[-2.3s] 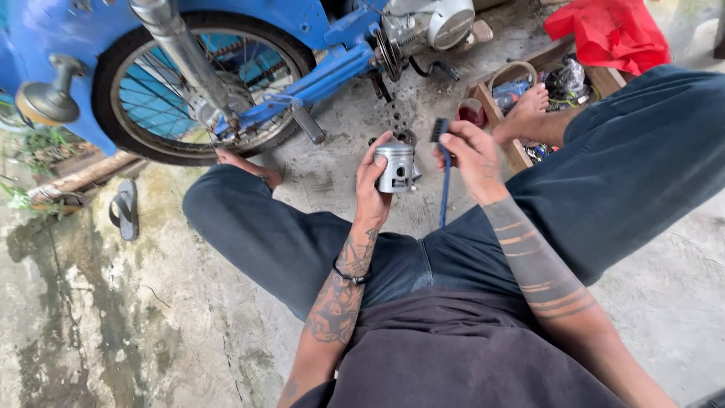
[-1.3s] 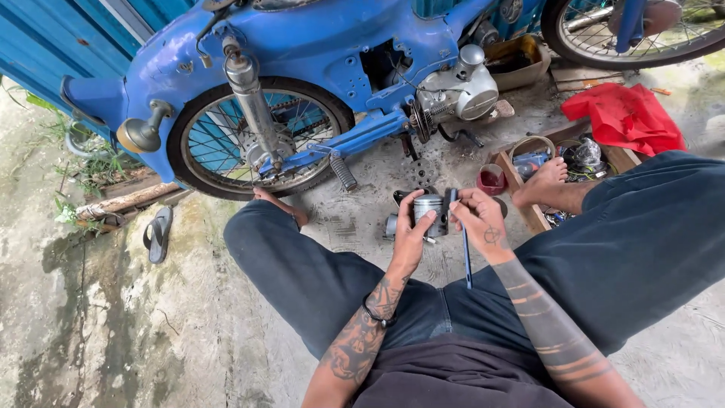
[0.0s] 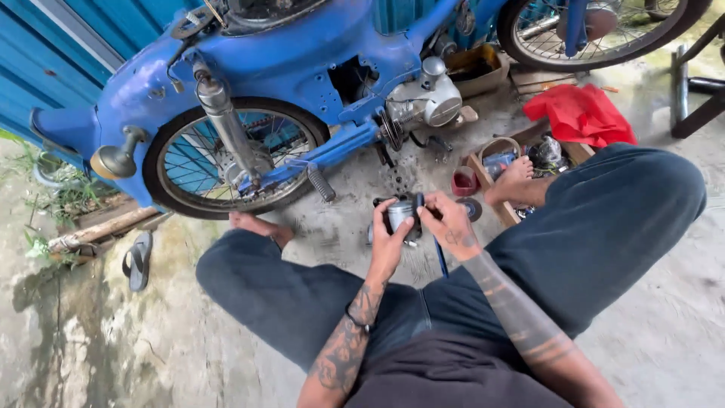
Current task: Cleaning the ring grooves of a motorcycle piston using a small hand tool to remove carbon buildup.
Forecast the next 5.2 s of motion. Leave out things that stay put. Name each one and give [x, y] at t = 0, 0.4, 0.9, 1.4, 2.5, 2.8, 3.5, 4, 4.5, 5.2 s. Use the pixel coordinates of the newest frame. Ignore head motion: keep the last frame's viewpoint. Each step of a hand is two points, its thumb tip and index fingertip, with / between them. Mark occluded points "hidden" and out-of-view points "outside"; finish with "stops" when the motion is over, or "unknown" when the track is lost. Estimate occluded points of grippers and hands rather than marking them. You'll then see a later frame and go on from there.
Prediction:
small blue-handled brush: [433, 233] [438, 237] [449, 234] [441, 233] [440, 236] [439, 237] [435, 234] [434, 237] [438, 235] [431, 235]
left hand: [414, 218]/[397, 199] [418, 222]/[396, 204] [420, 225]/[395, 207] [416, 221]/[394, 204] [412, 220]/[396, 198] [415, 223]/[394, 200] [411, 222]/[393, 200] [406, 221]/[395, 195] [388, 223]/[395, 198] [399, 221]/[398, 199]
right hand: [420, 205]/[422, 203] [425, 211]/[425, 206] [435, 205]/[434, 201] [431, 208]/[431, 203] [431, 208]/[427, 203] [427, 210]/[425, 205] [424, 210]/[423, 204] [422, 213]/[422, 207] [426, 206]/[423, 201] [419, 211]/[419, 208]

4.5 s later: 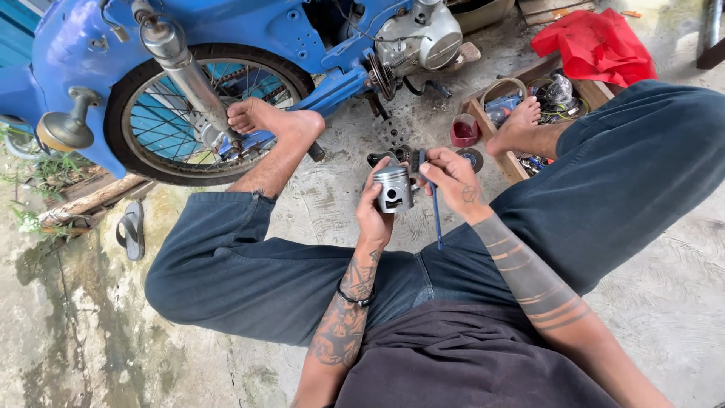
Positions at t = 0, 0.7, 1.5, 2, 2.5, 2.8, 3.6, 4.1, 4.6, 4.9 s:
small blue-handled brush: [434, 197] [427, 198] [429, 202] [434, 197] [427, 197] [437, 189] [435, 195] [426, 204] [448, 190] [437, 207]
left hand: [379, 186]/[386, 158] [391, 184]/[389, 159] [383, 177]/[385, 157] [388, 178]/[387, 162] [398, 178]/[380, 163] [391, 178]/[380, 163] [397, 180]/[383, 164] [388, 178]/[383, 166] [369, 178]/[382, 161] [387, 189]/[386, 158]
right hand: [420, 165]/[417, 160] [413, 172]/[413, 168] [415, 170]/[412, 165] [419, 167]/[415, 163] [414, 169]/[412, 163] [425, 159]/[424, 153] [421, 165]/[420, 166] [411, 175]/[406, 171] [434, 156]/[430, 155] [413, 180]/[408, 180]

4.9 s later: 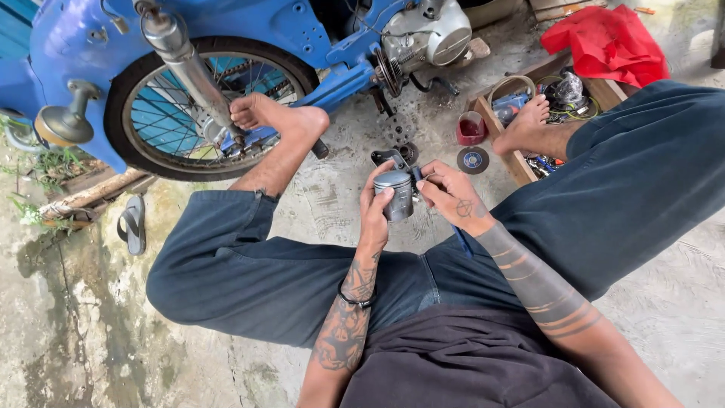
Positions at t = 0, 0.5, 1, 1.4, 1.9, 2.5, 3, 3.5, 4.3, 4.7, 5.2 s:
small blue-handled brush: [443, 211] [443, 212] [444, 202] [444, 204] [448, 196] [447, 177] [444, 174] [444, 175] [452, 170] [445, 172] [444, 173]
left hand: [392, 192]/[392, 160] [397, 189]/[386, 154] [393, 188]/[389, 155] [391, 193]/[398, 165] [375, 189]/[391, 158] [388, 187]/[394, 162] [393, 186]/[389, 161] [388, 189]/[387, 162] [395, 194]/[384, 158] [381, 201]/[383, 158] [389, 199]/[385, 158]

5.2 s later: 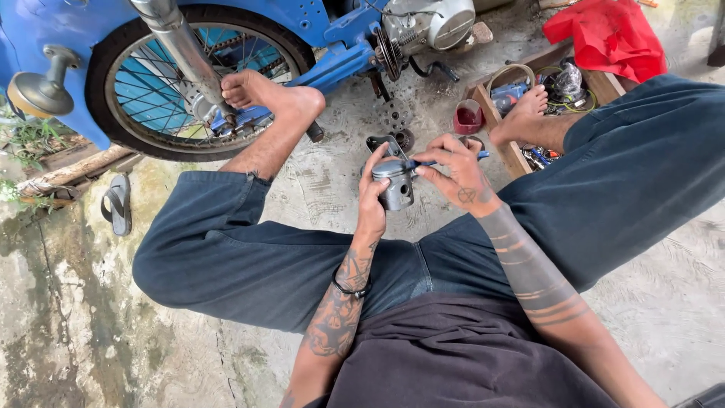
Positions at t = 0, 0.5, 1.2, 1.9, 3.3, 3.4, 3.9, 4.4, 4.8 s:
left hand: [388, 185]/[386, 144] [387, 175]/[391, 151] [389, 175]/[380, 142] [375, 169]/[392, 146] [377, 165]/[385, 157] stops
right hand: [416, 165]/[412, 157] [417, 165]/[413, 156] [417, 167]/[416, 155] [408, 179]/[405, 169] [414, 173]/[409, 162] [405, 180]/[400, 168] [410, 177]/[404, 165] [410, 178]/[406, 166] [418, 168]/[415, 156]

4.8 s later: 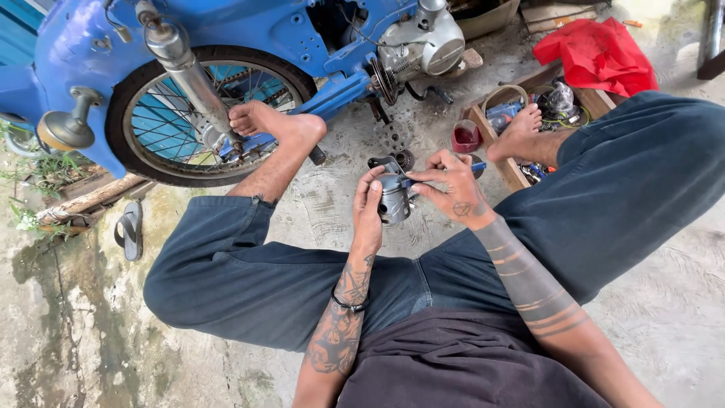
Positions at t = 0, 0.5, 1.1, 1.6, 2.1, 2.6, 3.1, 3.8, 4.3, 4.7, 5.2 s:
silver metal piston: [393, 198] [391, 199] [394, 197] [394, 201] [391, 203] [390, 196] [386, 191] [386, 193] [390, 192] [389, 195] [378, 191]
small blue-handled brush: [444, 175] [436, 174] [434, 180] [434, 181] [431, 183] [429, 197] [444, 172] [426, 192] [431, 190] [440, 183] [442, 184]
left hand: [376, 183]/[382, 168] [366, 181]/[377, 165] [372, 182]/[376, 166] [366, 184]/[377, 163] [365, 184]/[376, 163] [369, 182]/[375, 169] [375, 175]/[367, 164] [371, 178]/[382, 162] [375, 174]/[376, 166] [374, 176]/[380, 173] [357, 175]/[375, 173]
right hand: [413, 186]/[410, 175] [406, 184]/[402, 174] [400, 192]/[396, 183] [404, 187]/[399, 178] [400, 193]/[396, 185] [400, 193]/[399, 184] [420, 171]/[419, 162] [401, 195]/[394, 187] [402, 199]/[401, 186] [410, 191]/[410, 179] [417, 182]/[418, 178]

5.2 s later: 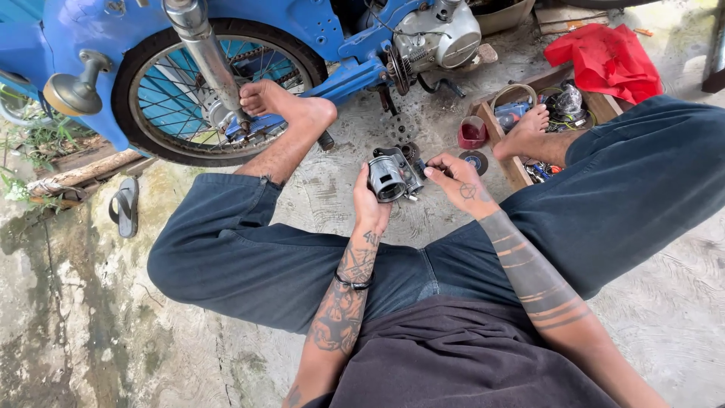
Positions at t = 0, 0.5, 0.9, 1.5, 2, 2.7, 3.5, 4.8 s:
silver metal piston: [386, 179] [376, 178] [364, 178] [368, 184] [388, 185] [380, 185] [371, 174] [377, 185]
small blue-handled brush: [450, 176] [453, 193] [436, 209] [436, 220] [437, 210] [430, 209] [431, 203] [431, 197]
left hand: [366, 161]/[384, 160] [354, 165]/[371, 165] [339, 163]/[357, 163] [344, 165]/[350, 170] [377, 166]/[379, 162] [361, 172]/[369, 166] [352, 156]/[355, 158] [357, 162]/[372, 168]
right hand: [425, 172]/[426, 168] [440, 187]/[440, 197] [440, 213]/[435, 211] [441, 220]/[430, 217] [424, 203]/[415, 192] [423, 211]/[413, 200] [428, 202]/[418, 188] [441, 198]/[430, 190]

